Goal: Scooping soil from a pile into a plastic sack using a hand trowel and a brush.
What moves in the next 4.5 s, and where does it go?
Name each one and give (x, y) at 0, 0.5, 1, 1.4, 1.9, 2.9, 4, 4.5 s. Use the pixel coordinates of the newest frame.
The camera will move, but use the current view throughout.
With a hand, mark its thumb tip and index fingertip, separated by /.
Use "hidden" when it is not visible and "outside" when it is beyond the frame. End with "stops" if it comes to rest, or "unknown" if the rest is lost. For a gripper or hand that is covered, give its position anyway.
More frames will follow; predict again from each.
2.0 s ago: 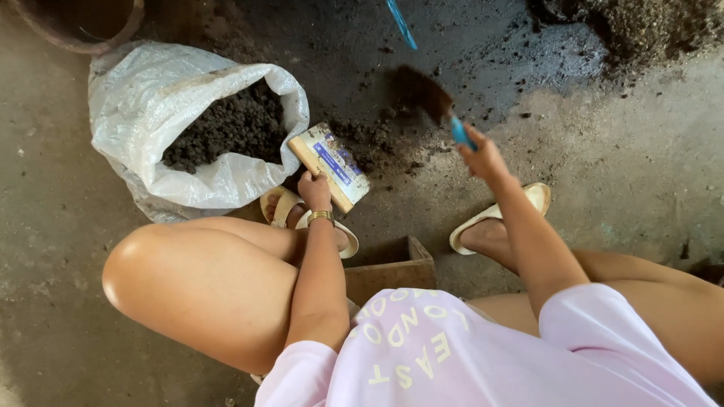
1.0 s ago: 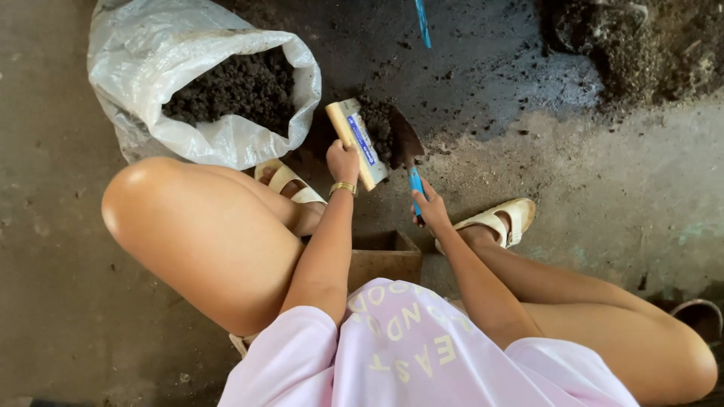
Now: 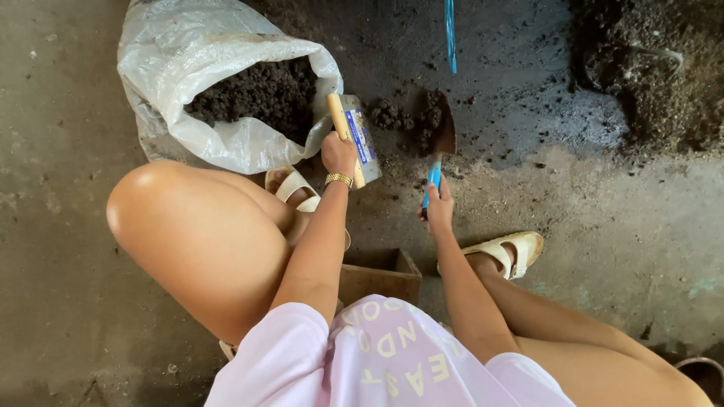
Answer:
hand trowel with blue handle: (438, 154) (414, 149) (390, 163) (314, 101) (329, 99) (452, 160) (481, 185) (468, 170)
wide scraper with wooden handle and blue label: (354, 140) (368, 130) (351, 142) (259, 96) (245, 86) (333, 114) (347, 115) (349, 118)
left hand: (348, 141)/(346, 142) (363, 131)/(362, 132) (354, 148)/(349, 146) (259, 94)/(254, 95) (246, 81)/(243, 83) (324, 101)/(319, 109) (338, 110)/(331, 114) (341, 109)/(336, 114)
right hand: (432, 183)/(439, 176) (411, 178)/(418, 169) (392, 190)/(396, 178) (328, 137)/(333, 108) (344, 134)/(349, 103) (455, 200)/(465, 176) (502, 217)/(504, 194) (485, 199)/(487, 175)

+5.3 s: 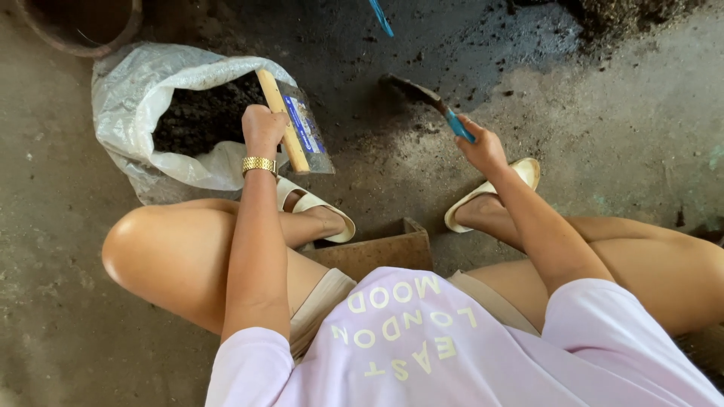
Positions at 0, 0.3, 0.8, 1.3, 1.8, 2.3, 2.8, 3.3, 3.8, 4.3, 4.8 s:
hand trowel with blue handle: (439, 106) (393, 132) (458, 128) (485, 82) (448, 73) (388, 122) (250, 133) (268, 131) (257, 115) (264, 122) (273, 122)
wide scraper with wooden handle and blue label: (294, 122) (298, 125) (337, 138) (347, 116) (359, 110) (351, 119) (191, 151) (191, 148) (232, 141) stops
left hand: (281, 121)/(278, 126) (288, 123)/(284, 129) (330, 142)/(326, 141) (344, 125)/(336, 120) (353, 116)/(348, 113) (346, 121)/(343, 122) (186, 154)/(188, 153) (192, 159)/(188, 157) (235, 141)/(227, 143) (242, 139)/(237, 149) (240, 134)/(238, 142)
right hand: (449, 145)/(450, 119) (416, 157)/(413, 136) (481, 154)/(481, 132) (493, 113)/(501, 99) (449, 108)/(458, 94) (396, 149)/(400, 136) (279, 167)/(274, 138) (282, 145)/(290, 130) (272, 124)/(278, 112) (281, 130)/(285, 120) (293, 131)/(298, 125)

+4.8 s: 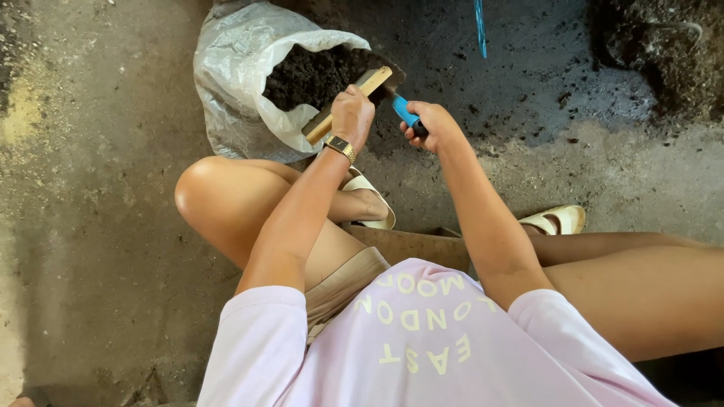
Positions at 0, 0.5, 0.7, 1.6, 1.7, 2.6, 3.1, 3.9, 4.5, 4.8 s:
hand trowel with blue handle: (391, 93) (383, 106) (380, 107) (393, 93) (395, 91) (395, 95) (408, 104) (595, 129) outside (660, 169)
wide scraper with wooden handle and blue label: (346, 104) (343, 108) (330, 100) (343, 90) (345, 91) (321, 72) (335, 69) (440, 88) (449, 92) (439, 107)
left hand: (357, 95)/(351, 103) (357, 99)/(348, 105) (342, 92)/(338, 96) (347, 84)/(348, 91) (346, 87)/(349, 92) (314, 70)/(317, 72) (324, 78)/(322, 73) (434, 84)/(424, 79) (446, 89)/(442, 89) (437, 102)/(424, 97)
right hand: (409, 105)/(409, 103) (403, 119)/(401, 123) (401, 124)/(399, 119) (412, 106)/(409, 103) (414, 105)/(408, 103) (414, 118)/(415, 105) (424, 132)/(432, 113) (619, 161)/(622, 154) outside (686, 179)/(667, 187)

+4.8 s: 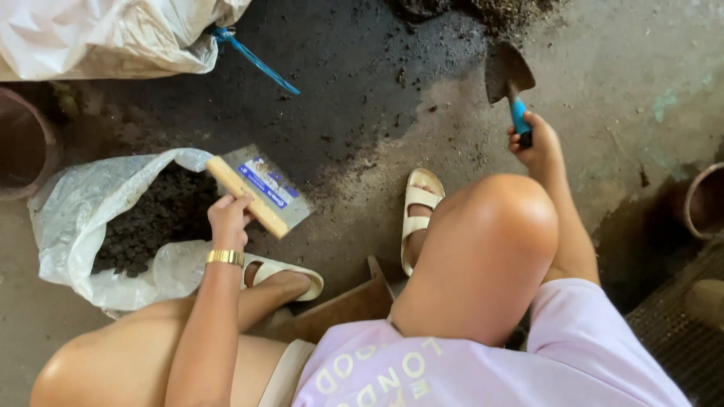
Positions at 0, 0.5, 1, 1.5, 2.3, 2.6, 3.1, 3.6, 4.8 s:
hand trowel with blue handle: (514, 95) (506, 99) (493, 107) stops
wide scraper with wooden handle and blue label: (261, 190) (260, 195) (262, 167) (249, 157) (342, 195) (325, 153) (335, 198) (314, 180) (352, 175)
white plastic sack of soil: (130, 230) (130, 230) (130, 230) (130, 230) (130, 230) (130, 230) (130, 230) (130, 230) (134, 215)
left hand: (252, 191)/(242, 189) (253, 199)/(241, 201) (264, 187)/(258, 176) (258, 174)/(261, 181) (46, 239)/(42, 224) outside outside (15, 253)/outside (105, 228)/(97, 226)
right hand: (525, 110)/(517, 121) (515, 123)/(513, 126) (527, 80)/(526, 70) (270, 188)/(283, 190) (353, 207)/(355, 207) (340, 167)/(343, 167) (348, 207)/(352, 209) (330, 187)/(329, 190) (363, 178)/(371, 184)

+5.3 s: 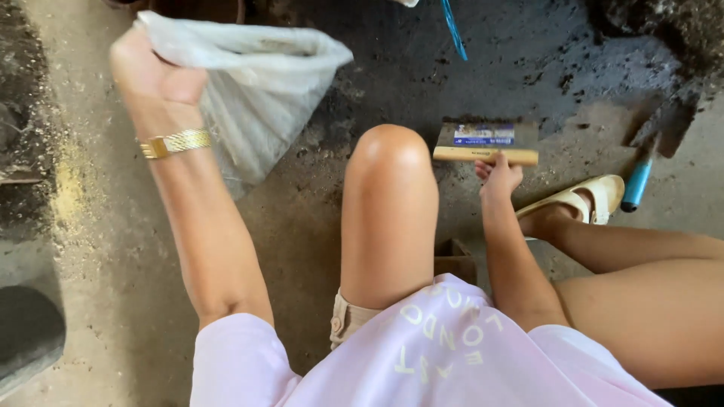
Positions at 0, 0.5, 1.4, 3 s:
wide scraper with wooden handle and blue label: (486, 142) (438, 107) (426, 79) hidden
white plastic sack of soil: (258, 90) (266, 113) (271, 114) (313, 150)
left hand: (172, 40)/(157, 47) (167, 155)/(174, 142) (164, 154)/(171, 144) (268, 217)/(277, 201)
right hand: (498, 156)/(500, 161) (443, 115)/(448, 112) (427, 85)/(435, 85) unknown

